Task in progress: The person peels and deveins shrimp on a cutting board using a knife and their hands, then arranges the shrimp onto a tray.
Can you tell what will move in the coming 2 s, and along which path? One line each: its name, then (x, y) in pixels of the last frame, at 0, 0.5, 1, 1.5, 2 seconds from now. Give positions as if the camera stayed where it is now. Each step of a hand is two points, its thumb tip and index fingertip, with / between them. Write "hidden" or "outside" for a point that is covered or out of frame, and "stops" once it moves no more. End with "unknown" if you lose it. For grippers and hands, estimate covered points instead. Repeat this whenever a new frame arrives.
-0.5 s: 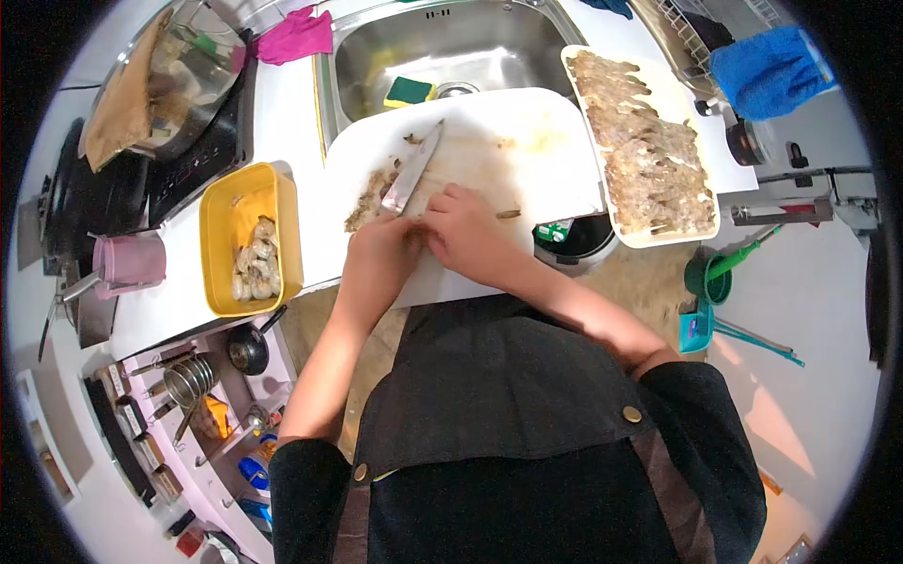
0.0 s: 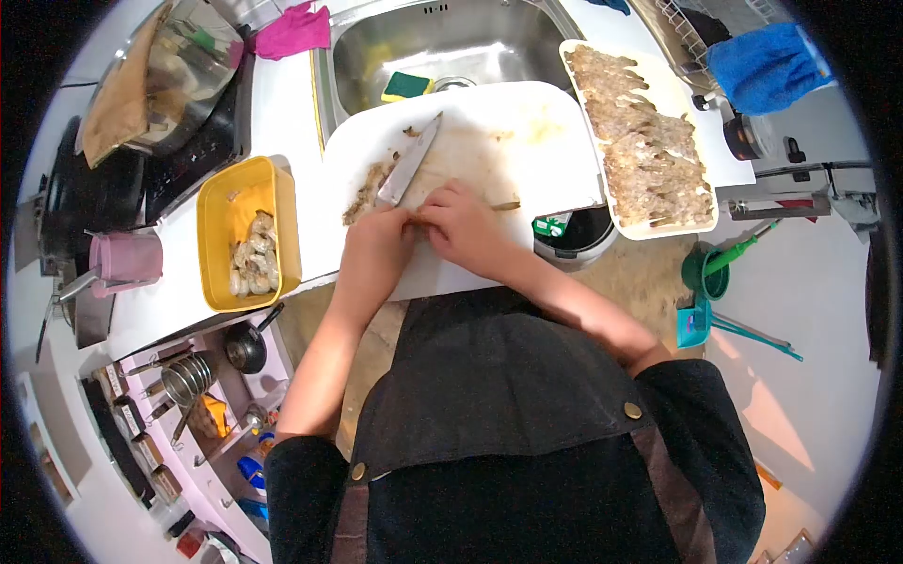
raw peeled shrimp: (454, 214) (470, 212) (491, 208) (409, 186) (551, 99)
left hand: (408, 227)/(407, 226) (448, 214)/(453, 208) (473, 217)/(480, 200) (405, 203)/(406, 196) (519, 93)/(509, 94)
right hand: (432, 231)/(422, 221) (474, 216)/(465, 205) (500, 217)/(502, 205) (421, 227)/(389, 184) (575, 117)/(553, 101)

